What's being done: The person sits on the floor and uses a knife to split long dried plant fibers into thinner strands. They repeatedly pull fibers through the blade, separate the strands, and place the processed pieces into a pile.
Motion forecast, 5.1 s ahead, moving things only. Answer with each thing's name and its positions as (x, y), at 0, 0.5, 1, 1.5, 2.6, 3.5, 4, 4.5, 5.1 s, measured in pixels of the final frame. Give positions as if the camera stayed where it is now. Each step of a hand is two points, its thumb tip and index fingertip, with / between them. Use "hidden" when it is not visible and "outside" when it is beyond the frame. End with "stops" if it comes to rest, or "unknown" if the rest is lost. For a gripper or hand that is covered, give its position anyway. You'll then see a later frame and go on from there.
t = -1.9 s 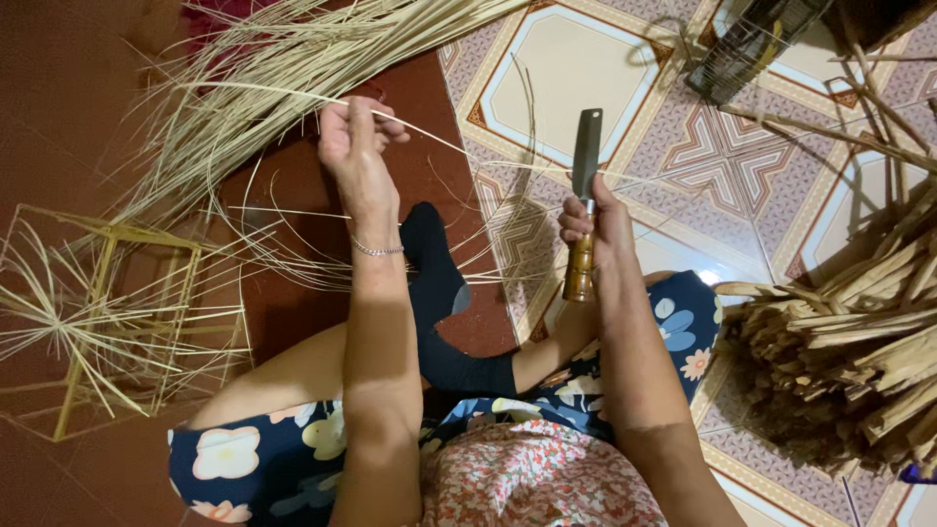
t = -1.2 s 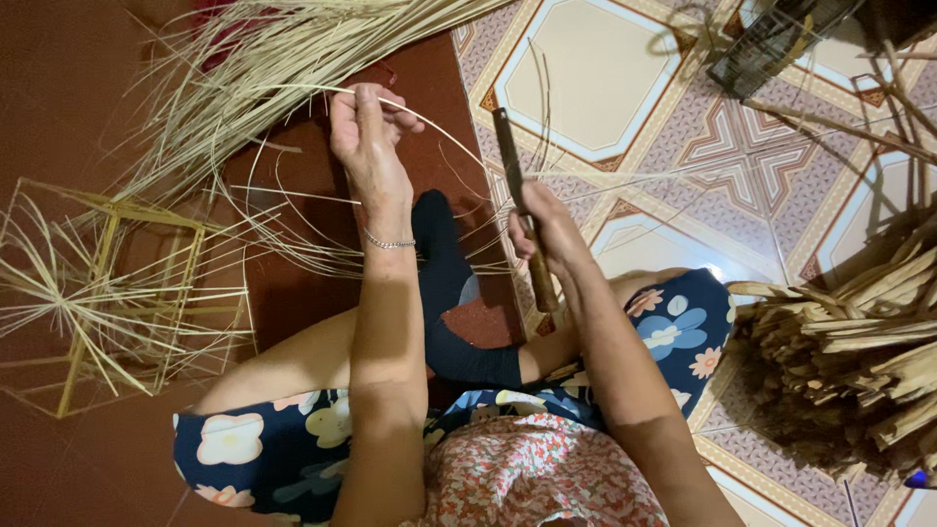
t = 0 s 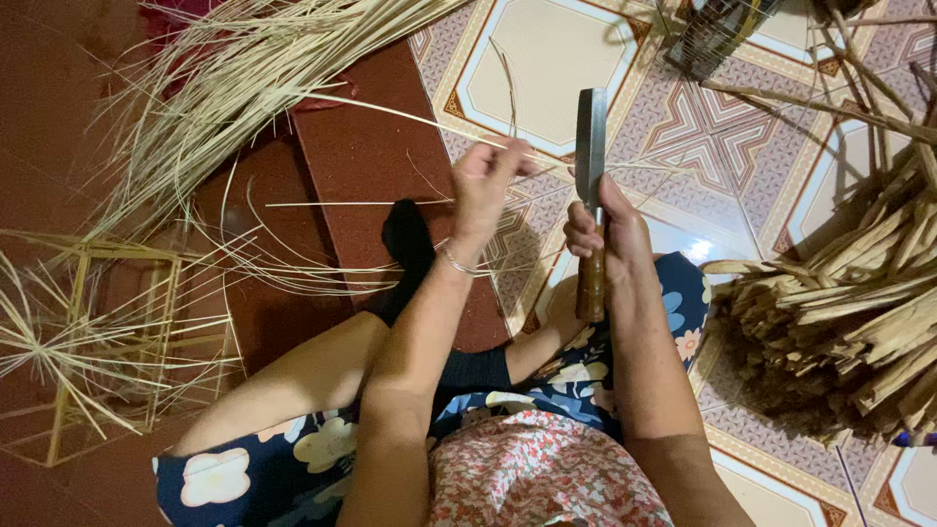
knife with wooden handle: (590, 205) (589, 197) (564, 194) (595, 187) (539, 187) (536, 193) (552, 192) (569, 192) (624, 182)
single long pale fiber strand: (432, 123) (426, 124) (369, 122) (347, 143) (359, 73) (407, 192) (399, 148) (371, 173) (369, 161)
left hand: (523, 144)/(524, 147) (381, 101)/(389, 113) (250, 66)/(261, 83) (195, 86)/(208, 102) (301, 72)/(327, 68) (488, 154)/(501, 155) (342, 120)/(364, 129) (235, 125)/(261, 131) (19, 149)/(52, 154)
right hand: (611, 173)/(580, 172) (606, 167)/(573, 163) (573, 165)/(553, 169) (613, 156)/(598, 167) (536, 164)/(520, 173) (542, 165)/(528, 175) (566, 162)/(549, 175) (580, 162)/(565, 175) (646, 158)/(631, 172)

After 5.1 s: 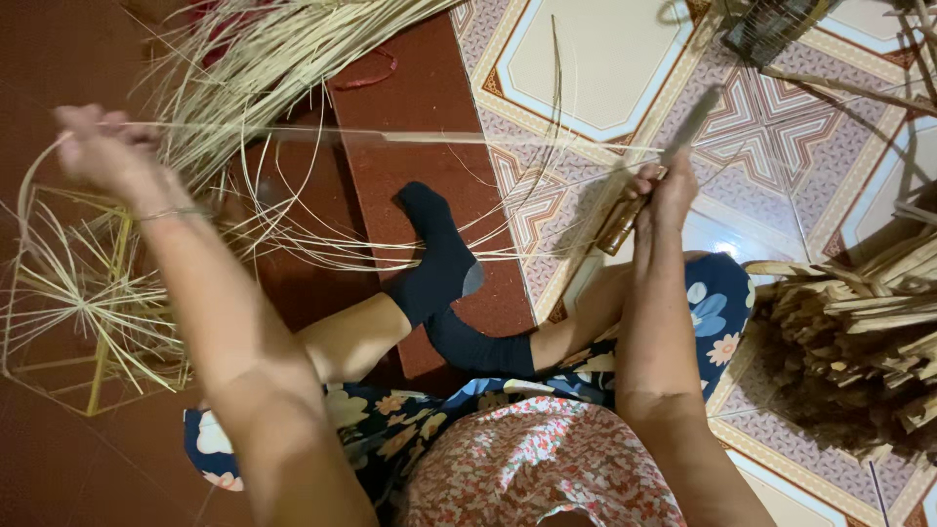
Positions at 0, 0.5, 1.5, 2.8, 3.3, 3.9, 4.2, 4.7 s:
knife with wooden handle: (659, 170) (591, 185) (619, 224) (617, 200) (567, 204) (564, 201) (612, 192) (593, 182)
single long pale fiber strand: (395, 136) (463, 202) (316, 126) (448, 142) (433, 200) hidden hidden hidden
small bunch of thin pale fiber strands: (373, 256) (373, 256) (373, 256) (373, 256) (373, 256) (438, 236) (429, 211) (422, 158)
left hand: (62, 111)/(93, 117) (456, 109)/(458, 108) (433, 163)/(439, 157) (95, 173)/(87, 166) (298, 121)/(292, 106) (495, 243)/(490, 202) (464, 197)/(466, 189) (478, 109)/(476, 107)
right hand: (685, 144)/(668, 159) (605, 166)/(572, 175) (622, 201)/(551, 177) (623, 170)/(584, 173) (568, 172)/(542, 183) (565, 170)/(542, 184) (629, 165)/(587, 194) (573, 194)/(617, 173)

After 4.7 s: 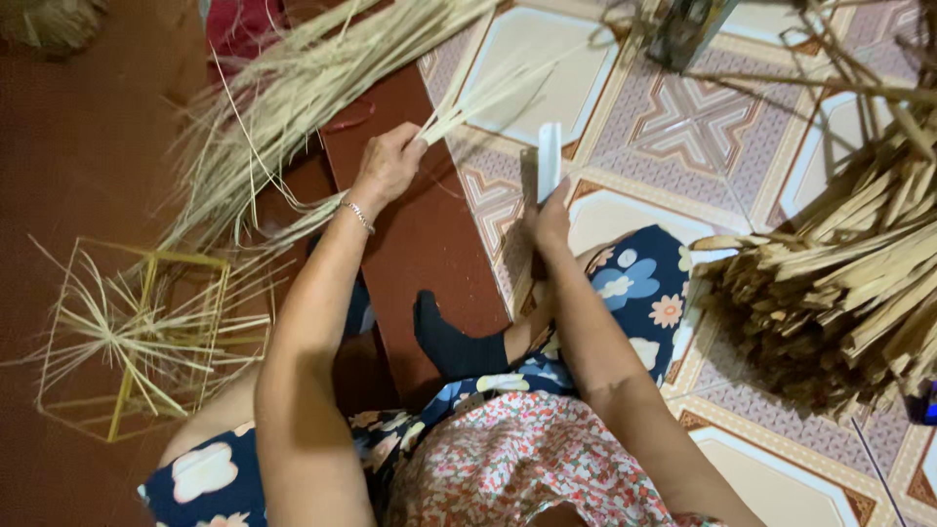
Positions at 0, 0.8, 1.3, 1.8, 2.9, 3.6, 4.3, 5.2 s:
knife with wooden handle: (546, 190) (578, 228) stops
small bunch of thin pale fiber strands: (366, 183) (462, 282) (516, 329) (524, 328) (556, 296) (530, 284) (520, 284) (514, 293)
left hand: (423, 138)/(422, 137) (490, 224)/(498, 220) (527, 251)/(528, 259) (528, 252)/(528, 260) (519, 268)/(522, 268) (516, 263)/(518, 265) (512, 267)/(515, 269) (487, 276)/(493, 271)
right hand: (535, 206)/(572, 180) (576, 190)/(565, 182) (572, 231)/(571, 231) (604, 241)/(631, 223) (587, 249)/(602, 221) (588, 246)/(590, 235) (588, 245)/(588, 247) (649, 209)/(630, 195)

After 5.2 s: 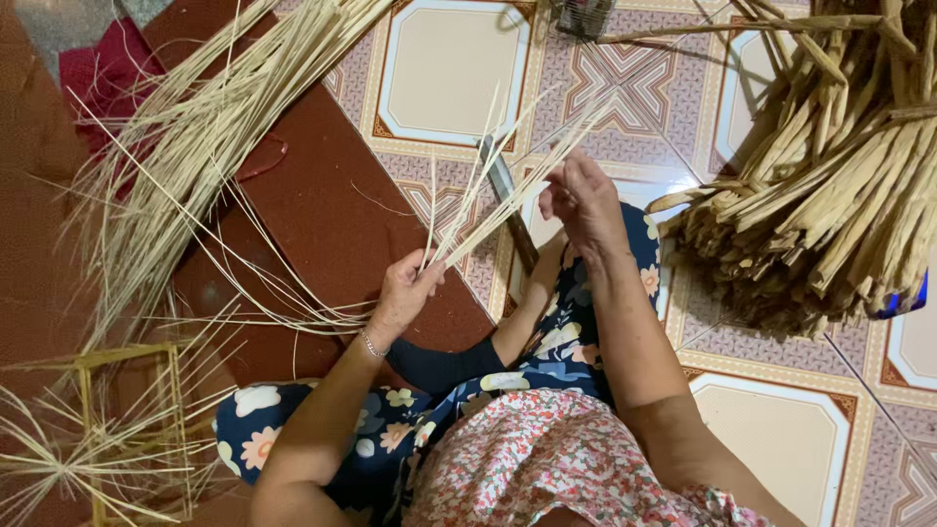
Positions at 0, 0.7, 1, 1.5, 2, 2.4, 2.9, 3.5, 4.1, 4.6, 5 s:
small bunch of thin pale fiber strands: (403, 290) (418, 293) (424, 297) (439, 290) (444, 291) (440, 301) (440, 301) (449, 315) (443, 308) (448, 308) (448, 316)
left hand: (441, 266)/(447, 259) (451, 276)/(458, 269) (455, 282)/(465, 270) (483, 256)/(488, 245) (502, 242)/(513, 246) (509, 251)/(525, 263) (514, 258)/(527, 258) (534, 243)/(550, 249) (538, 240)/(538, 251) (533, 238)/(549, 248) (560, 264)/(561, 247)
right hand: (572, 165)/(555, 154) (554, 164)/(546, 171) (551, 159)/(545, 160) (528, 179)/(522, 170) (551, 162)/(569, 119) (563, 124)/(558, 90) (565, 129)/(560, 106) (556, 135)/(560, 125) (549, 177)/(521, 163) (591, 172)/(563, 140) (542, 225)/(521, 219)

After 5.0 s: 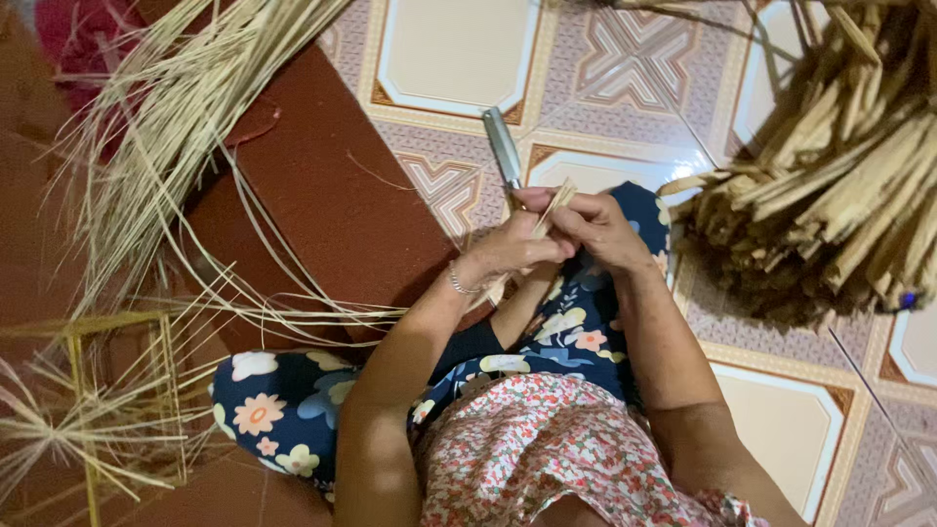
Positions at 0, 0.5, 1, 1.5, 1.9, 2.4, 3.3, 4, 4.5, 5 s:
small bunch of thin pale fiber strands: (454, 300) (462, 233) (303, 184) (329, 222) (390, 253) (411, 240) (380, 205) (379, 198) (384, 196) (382, 186)
left hand: (571, 250)/(573, 233) (469, 250)/(467, 240) (104, 233)/(110, 236) (257, 232)/(256, 224) (450, 231)/(450, 190) (439, 231)/(445, 232) (403, 182)/(414, 189) (402, 184)/(412, 185) (407, 180)/(415, 187) (405, 173)/(415, 177)
right hand: (555, 209)/(533, 202) (775, 94)/(791, 91) (759, 70)/(748, 82) (691, 86)/(670, 97) (627, 133)/(610, 142) (595, 128)/(576, 129) (710, 29)/(705, 36) unknown

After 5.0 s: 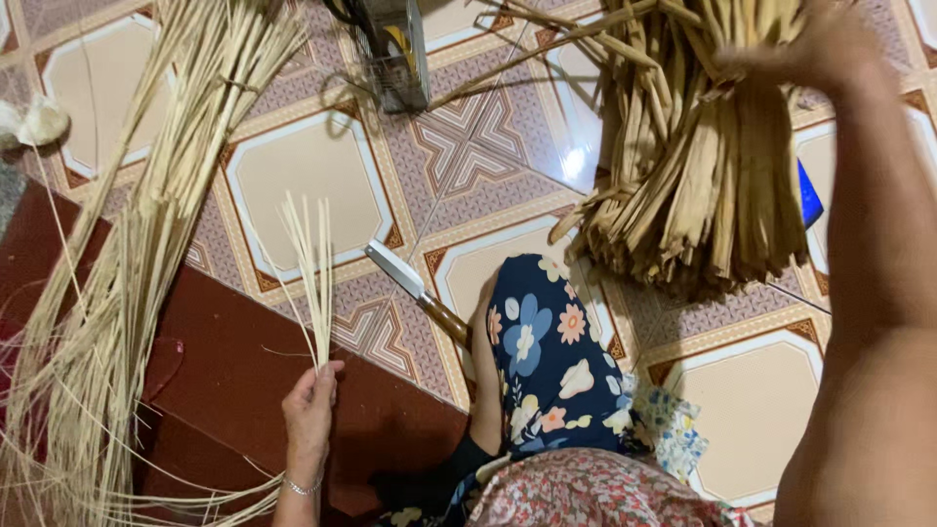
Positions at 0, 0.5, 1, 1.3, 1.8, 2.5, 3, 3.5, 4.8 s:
knife with wooden handle: (420, 294) (420, 294) (420, 294) (420, 294) (420, 294) (396, 291) (468, 319) (474, 314) (393, 328)
small bunch of thin pale fiber strands: (315, 398) (315, 405) (312, 396) (320, 408) (321, 372) (296, 324) (351, 254) (353, 275) (357, 348)
tied bundle of thick brown dried stalks: (725, 124) (686, 137) (617, 291) (631, 326) (615, 337) stops
single brown dried stalk: hidden hidden hidden (392, 231) (392, 231) (392, 231) (392, 231) (405, 265) (412, 299)
left hand: (330, 374)/(342, 368) (327, 379)/(340, 373) (321, 367)/(334, 358) (331, 373)/(346, 369) (323, 341)/(343, 341) (308, 274)/(320, 272) (371, 204)/(371, 208) (372, 229)/(375, 237) (389, 312)/(390, 313)
right hand: (704, 89)/(778, 15) (671, 131)/(744, 39) (697, 388)/(722, 340) (689, 427)/(705, 380) (530, 361)/(528, 347) (416, 315)/(421, 285) (494, 367)/(494, 337) (495, 364)/(500, 331) (425, 307)/(424, 308)

